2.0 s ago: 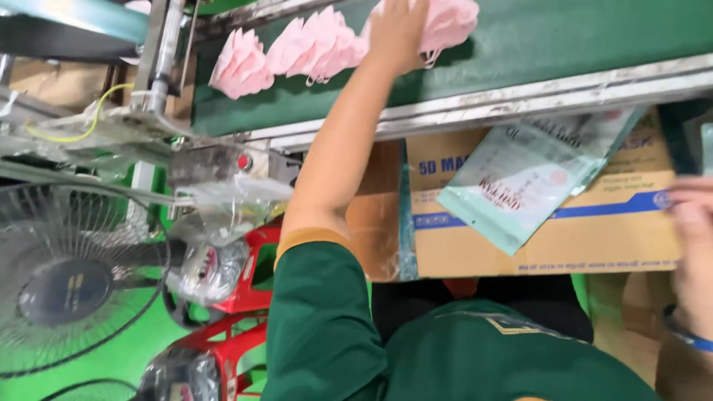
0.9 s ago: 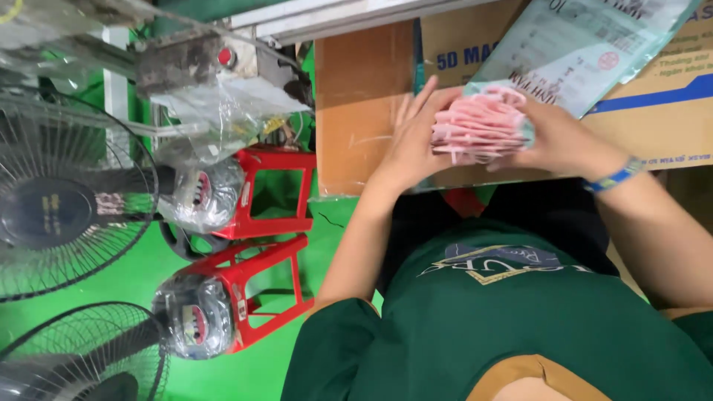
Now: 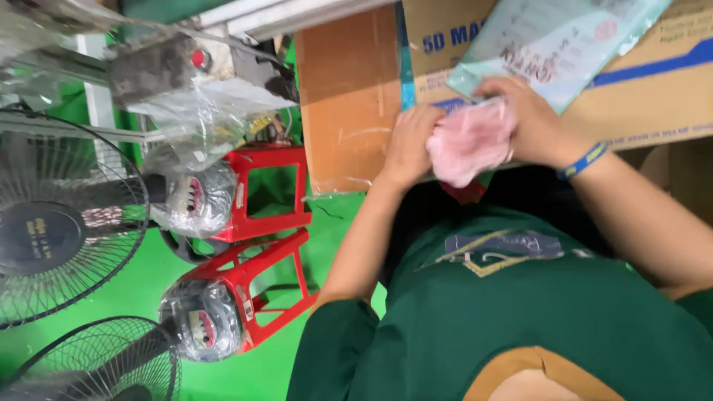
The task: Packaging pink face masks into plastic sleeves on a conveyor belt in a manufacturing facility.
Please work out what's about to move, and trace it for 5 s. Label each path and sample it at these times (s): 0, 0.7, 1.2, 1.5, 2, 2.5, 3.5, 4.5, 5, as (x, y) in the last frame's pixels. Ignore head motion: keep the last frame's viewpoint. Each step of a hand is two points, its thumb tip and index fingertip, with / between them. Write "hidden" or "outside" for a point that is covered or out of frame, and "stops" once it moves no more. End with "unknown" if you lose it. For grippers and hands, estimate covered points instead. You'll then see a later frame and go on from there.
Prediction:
stack of pink face masks: (471, 141) (489, 163) (500, 170) (507, 169) (500, 81) (529, 196) (514, 193) outside hidden
stack of pink face masks: hidden hidden hidden hidden hidden hidden hidden outside (518, 27)
teal printed plastic sleeve: (546, 47) (531, 44) (520, 36) (544, 40) (556, 76) (517, 196) (509, 184) outside hidden
left hand: (449, 139)/(442, 113) (480, 168)/(493, 121) (498, 175)/(505, 143) (502, 174)/(514, 144) (478, 117)/(485, 92) (523, 198)/(539, 183) (467, 186)/(465, 177) outside (468, 59)/outside
right hand: (480, 135)/(470, 102) (501, 107)/(511, 101) (518, 78)/(520, 62) (510, 58)/(496, 54) (490, 119)/(483, 84) (507, 198)/(494, 168) (527, 166)/(517, 155) (556, 27)/(558, 1) (538, 76)/(531, 48)

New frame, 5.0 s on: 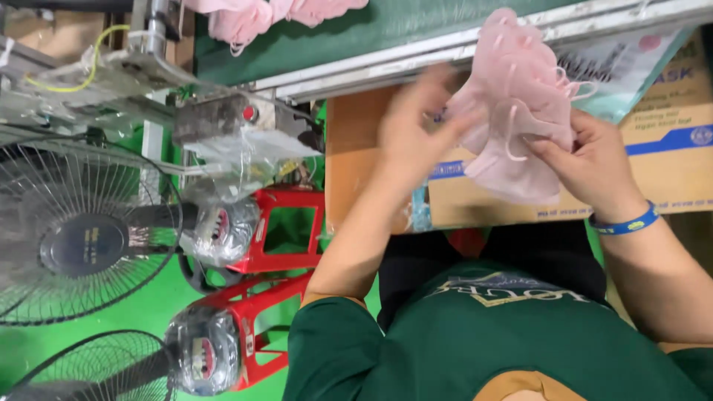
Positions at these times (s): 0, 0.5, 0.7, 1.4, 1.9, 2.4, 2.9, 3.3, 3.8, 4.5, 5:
stack of pink face masks: (515, 106) (452, 174) (452, 183) (450, 162) (446, 162) (457, 174) (470, 167) (453, 225) (484, 237) (491, 230) (483, 137)
teal printed plastic sleeve: (610, 69) (610, 69) (610, 69) (610, 69) (610, 69) (610, 69) (610, 69) (540, 90) (506, 115) (516, 123) (551, 126)
pile of teal plastic sleeves: (622, 71) (622, 71) (622, 71) (622, 71) (622, 71) (622, 71) (622, 71) (557, 89) (528, 115) stops
left hand: (475, 125)/(447, 69) (445, 196)/(430, 139) (454, 198)/(436, 152) (441, 183)/(443, 165) (449, 192)/(447, 168) (458, 180)/(446, 142) (457, 197)/(458, 176) (431, 230)/(453, 184) (462, 240)/(481, 220) (468, 227)/(482, 205) (472, 157)/(473, 139)
right hand: (534, 143)/(528, 121) (464, 200)/(458, 159) (462, 188)/(456, 156) (492, 169)/(504, 169) (466, 175)/(473, 142) (462, 177)/(452, 144) (476, 202)/(470, 163) (530, 120)/(555, 93) (489, 170)/(489, 161) (492, 139)/(486, 130) (480, 167)/(469, 130)

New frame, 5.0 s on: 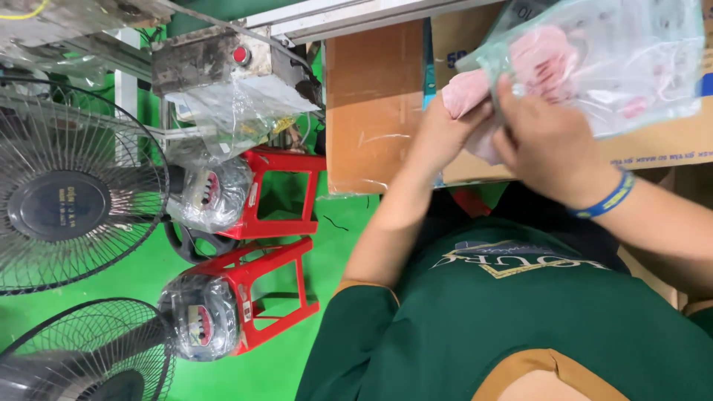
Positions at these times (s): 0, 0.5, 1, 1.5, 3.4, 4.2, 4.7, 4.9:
stack of pink face masks: (507, 89) (560, 217) (543, 190) (531, 189) hidden hidden hidden hidden
stack of pink face masks: hidden hidden hidden outside outside (534, 100) (487, 147) (489, 154)
teal printed plastic sleeve: (590, 72) (560, 201) (546, 166) (559, 166) hidden hidden hidden hidden
left hand: (493, 112)/(495, 92) (554, 216)/(561, 198) (511, 166)/(507, 137) (489, 175)/(479, 168) outside (522, 151)/(519, 95) (482, 173)/(469, 107) (473, 162)/(464, 128)
right hand: (508, 120)/(500, 75) (543, 194)/(526, 149) (550, 162)/(533, 150) (557, 150)/(547, 140) outside (539, 130)/(553, 105) (491, 156)/(489, 124) (499, 158)/(496, 134)

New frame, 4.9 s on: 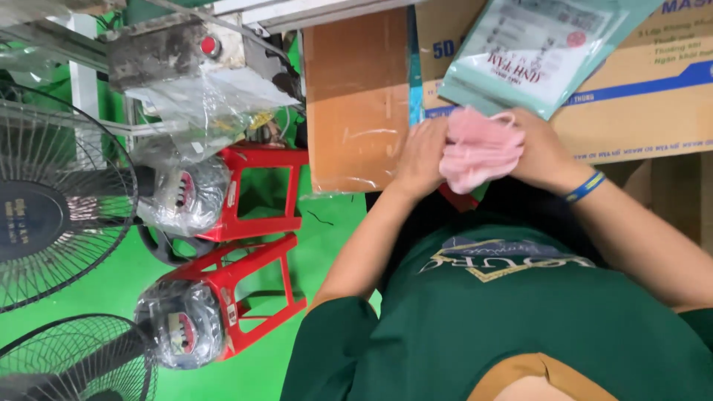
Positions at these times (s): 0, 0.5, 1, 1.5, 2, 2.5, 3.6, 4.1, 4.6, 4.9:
stack of pink face masks: (480, 149) (450, 202) (501, 171) (501, 173) (504, 173) (506, 177) (483, 72) (534, 170) (523, 181) (538, 170)
teal printed plastic sleeve: (526, 53) (526, 53) (530, 34) (529, 38) (532, 43) (534, 57) (550, 52) (520, 158) (520, 166) (534, 159)
left hand: (462, 154)/(453, 119) (427, 199)/(441, 172) (486, 172)/(504, 139) (486, 172)/(506, 145) (481, 174)/(507, 149) (477, 177)/(503, 156) (475, 107)/(480, 91) (511, 169)/(504, 154) (493, 153)/(494, 134) (471, 158)/(470, 148)
right hand: (489, 150)/(486, 125) (508, 142)/(503, 133) (499, 93)/(512, 86) (497, 105)/(512, 94) (507, 108)/(521, 86) (502, 100)/(518, 93) (475, 124)/(477, 72) (522, 162)/(505, 139) (531, 134)/(524, 126) (561, 119)/(557, 114)

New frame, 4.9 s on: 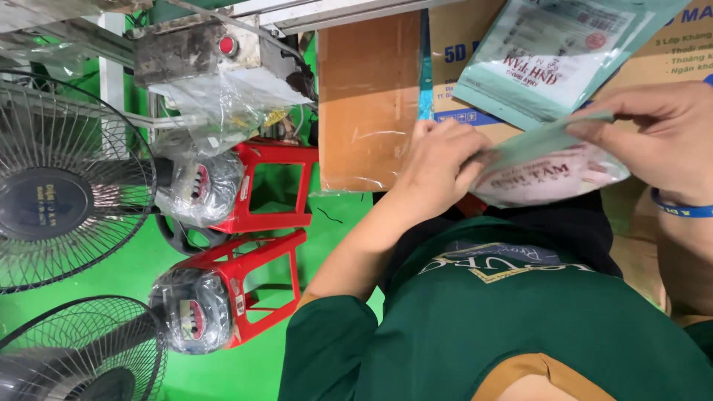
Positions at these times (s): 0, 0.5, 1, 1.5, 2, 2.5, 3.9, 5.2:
stack of pink face masks: (551, 175) (517, 177) outside hidden hidden hidden hidden hidden
stack of pink face masks: hidden outside outside outside (535, 90) (477, 159) (507, 140) hidden
teal printed plastic sleeve: (548, 165) (522, 160) outside hidden hidden hidden hidden hidden
teal printed plastic sleeve: (548, 58) (548, 58) (548, 58) (548, 58) (548, 58) (548, 58) hidden (535, 196)
left hand: (485, 162)/(485, 151) (502, 139)/(499, 130) outside outside (507, 135)/(500, 68) (478, 173)/(465, 120) (523, 132)/(526, 93) (566, 150)/(566, 131)
right hand: (575, 127)/(572, 122) (567, 145)/(563, 116) outside (592, 34)/outside (547, 132)/(577, 47) (485, 172)/(489, 107) unknown

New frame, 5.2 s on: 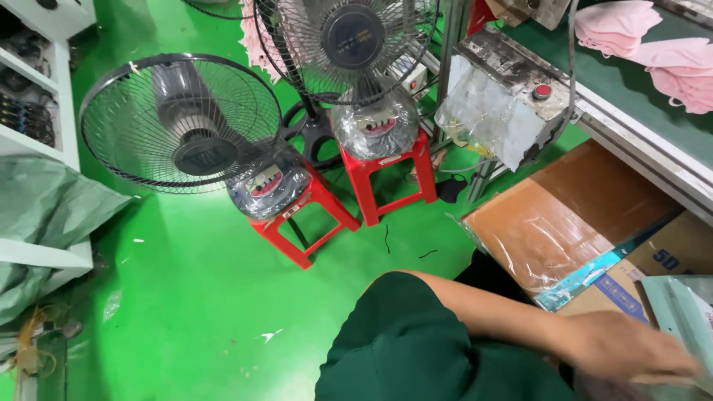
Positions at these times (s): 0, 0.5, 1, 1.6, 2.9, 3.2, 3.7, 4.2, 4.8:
stack of pink face masks: (682, 71) (682, 71) outside outside (700, 295) (677, 302) outside outside outside
teal printed plastic sleeve: (635, 388) (625, 393) outside hidden hidden hidden hidden hidden hidden
left hand: (674, 387)/(685, 375) (657, 390)/(683, 381) (692, 367)/outside outside (616, 318)/(671, 259) (602, 311)/(640, 281) (669, 266)/(660, 288) (658, 246)/(655, 280) (633, 286)/(676, 259)

